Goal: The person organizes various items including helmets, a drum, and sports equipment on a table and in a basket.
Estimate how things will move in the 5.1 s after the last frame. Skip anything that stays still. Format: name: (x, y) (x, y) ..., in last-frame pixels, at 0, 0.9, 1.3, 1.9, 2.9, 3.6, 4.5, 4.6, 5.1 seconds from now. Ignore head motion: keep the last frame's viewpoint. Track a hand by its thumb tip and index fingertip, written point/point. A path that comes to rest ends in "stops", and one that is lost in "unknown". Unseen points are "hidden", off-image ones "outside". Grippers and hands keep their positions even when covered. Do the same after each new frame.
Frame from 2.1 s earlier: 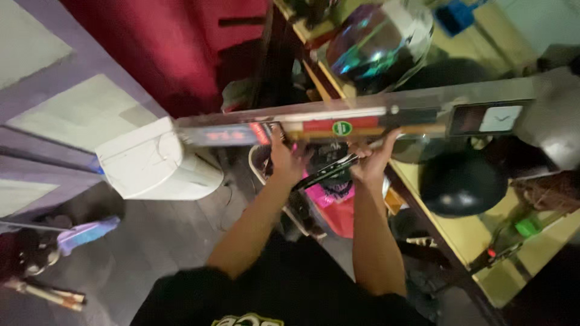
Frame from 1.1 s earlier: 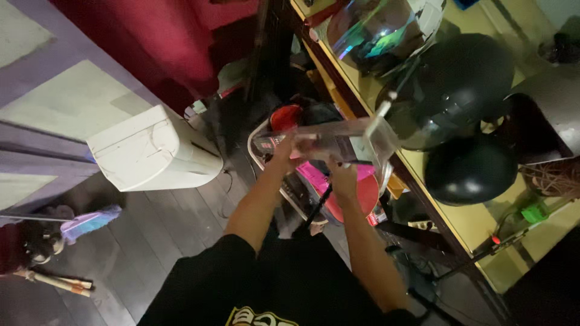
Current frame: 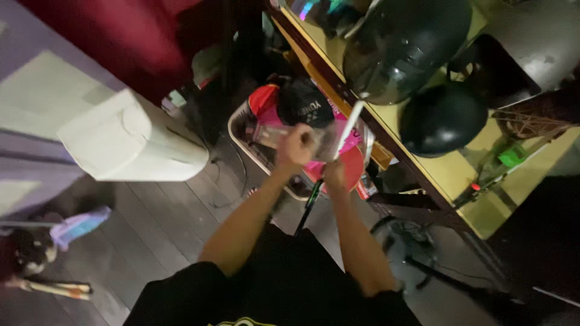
long clear plastic box: (295, 140) (274, 164) (279, 159) (288, 167) (278, 185) (286, 187) (297, 168) (295, 171) (303, 177)
white and black fishing rod with green markings: (332, 165) (442, 204) (406, 193) (358, 197) (305, 207) hidden hidden hidden hidden
white and black fishing rod with yellow float: (501, 177) (501, 177) (501, 177) (501, 177) (501, 177) (501, 177) (501, 177) (535, 203) outside
left hand: (312, 141)/(310, 134) (263, 167)/(262, 160) (273, 160)/(269, 151) (276, 166)/(275, 156) (285, 203)/(283, 195) (285, 193)/(280, 185) (330, 182)/(330, 177) (332, 186)/(330, 180) (331, 193)/(329, 186)
right hand: (331, 155)/(327, 154) (534, 211)/(497, 205) (471, 188)/(453, 188) (371, 192)/(379, 192) (302, 213)/(308, 203) (315, 202)/(320, 199) (421, 219)/(424, 220) (420, 215)/(424, 216) (423, 245)/(429, 244)

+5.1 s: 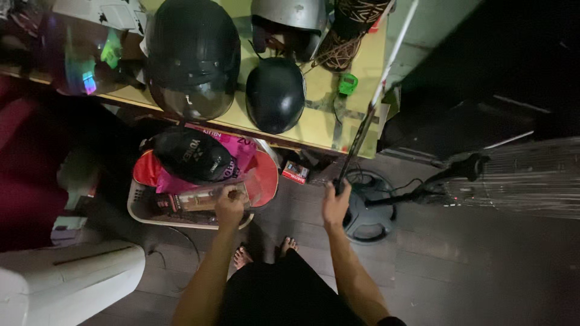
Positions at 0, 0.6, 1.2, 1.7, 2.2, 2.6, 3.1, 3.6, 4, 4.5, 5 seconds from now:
long clear plastic box: (208, 197) (209, 199) (140, 240) (144, 232) (145, 225) (146, 229) (148, 227) (145, 229) (147, 229) (145, 230) (142, 233)
white and black fishing rod with yellow float: (371, 113) (305, 109) (49, 192) (44, 217) (65, 257) (90, 251) (92, 258) (75, 268) (54, 283) (35, 294) (23, 297)
left hand: (242, 194)/(237, 189) (212, 198)/(209, 195) (127, 250)/(121, 242) (131, 235)/(127, 226) (127, 231)/(125, 222) (127, 230)/(125, 223) (128, 229)/(126, 223) (127, 230)/(127, 223) (128, 230)/(126, 223) (129, 230)/(124, 225) (127, 232)/(121, 226)
right hand: (332, 183)/(338, 180) (316, 148)/(313, 146) (160, 199)/(162, 189) (130, 209)/(135, 191) (133, 222)/(135, 212) (138, 225)/(139, 215) (142, 224)/(144, 213) (134, 227)/(138, 215) (134, 229)/(138, 218) (132, 233)/(136, 224) (138, 229)/(140, 222)

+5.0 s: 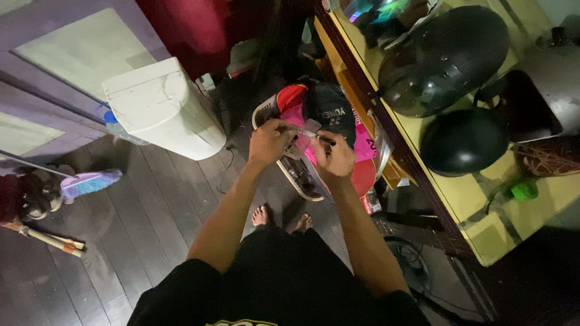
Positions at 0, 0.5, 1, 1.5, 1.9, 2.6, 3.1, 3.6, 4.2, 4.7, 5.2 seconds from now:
long clear plastic box: (296, 142) (293, 144) (291, 141) (287, 146) (289, 144) (288, 147) (297, 155) (305, 154) (313, 158) (322, 139) (284, 127)
white and black fishing rod with yellow float: (308, 134) (315, 139) (309, 133) (304, 136) (312, 138) (303, 138) (332, 167) (338, 161) (340, 168) (357, 160) (315, 141)
left hand: (291, 132)/(287, 125) (284, 131)/(283, 123) (281, 131)/(283, 124) (281, 133)/(281, 125) (279, 132)/(277, 124) (281, 136)/(281, 129) (314, 171)/(311, 167) (329, 168)/(326, 162) (289, 137)/(314, 150) (324, 130)/(324, 134) (291, 125)/(260, 111)
right hand: (313, 140)/(319, 136) (325, 144)/(326, 144) (316, 138)/(322, 131) (308, 142)/(314, 136) (323, 143)/(327, 136) (308, 143)/(311, 139) (337, 172)/(340, 168) (344, 160)/(343, 157) (358, 180)/(351, 169) (427, 204)/(428, 196) (472, 219)/(449, 192)

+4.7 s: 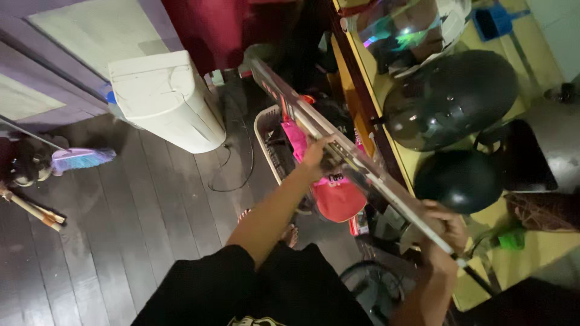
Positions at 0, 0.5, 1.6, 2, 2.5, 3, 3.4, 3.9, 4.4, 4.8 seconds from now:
long clear plastic box: (331, 145) (295, 128) (226, 118) (225, 119) (214, 127) (215, 126) (201, 125) (218, 106) (361, 144) (393, 132)
white and black fishing rod with yellow float: (362, 169) (324, 146) (234, 120) (227, 119) (215, 128) (225, 133) (212, 129) (218, 106) (322, 148) (359, 137)
left hand: (333, 136)/(332, 141) (303, 127)/(273, 109) (241, 123)/(207, 121) (236, 123)/(204, 117) (223, 128)/(190, 125) (230, 131)/(200, 132) (223, 132)/(194, 133) (207, 103)/(210, 102) (311, 136)/(315, 131) (320, 156)/(317, 149)
right hand: (426, 221)/(428, 213) (469, 241)/(449, 212) (362, 160)/(361, 160) (344, 155)/(344, 161) (335, 153)/(332, 151) (313, 161)/(310, 160) (306, 149)/(303, 155) (340, 154)/(350, 134) (431, 170)/(422, 132) (414, 135)/(437, 136)

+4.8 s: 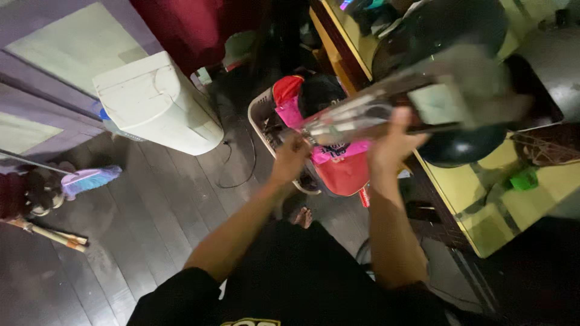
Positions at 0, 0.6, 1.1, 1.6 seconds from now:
long clear plastic box: (381, 110) (309, 137) (313, 148) (313, 150)
left hand: (315, 144)/(311, 139) (311, 133)/(306, 93) (322, 146)/(319, 117) (311, 144)/(315, 130)
right hand: (400, 109)/(424, 109) (308, 143)/(320, 120) (330, 149)/(350, 124) (331, 157)/(339, 137)

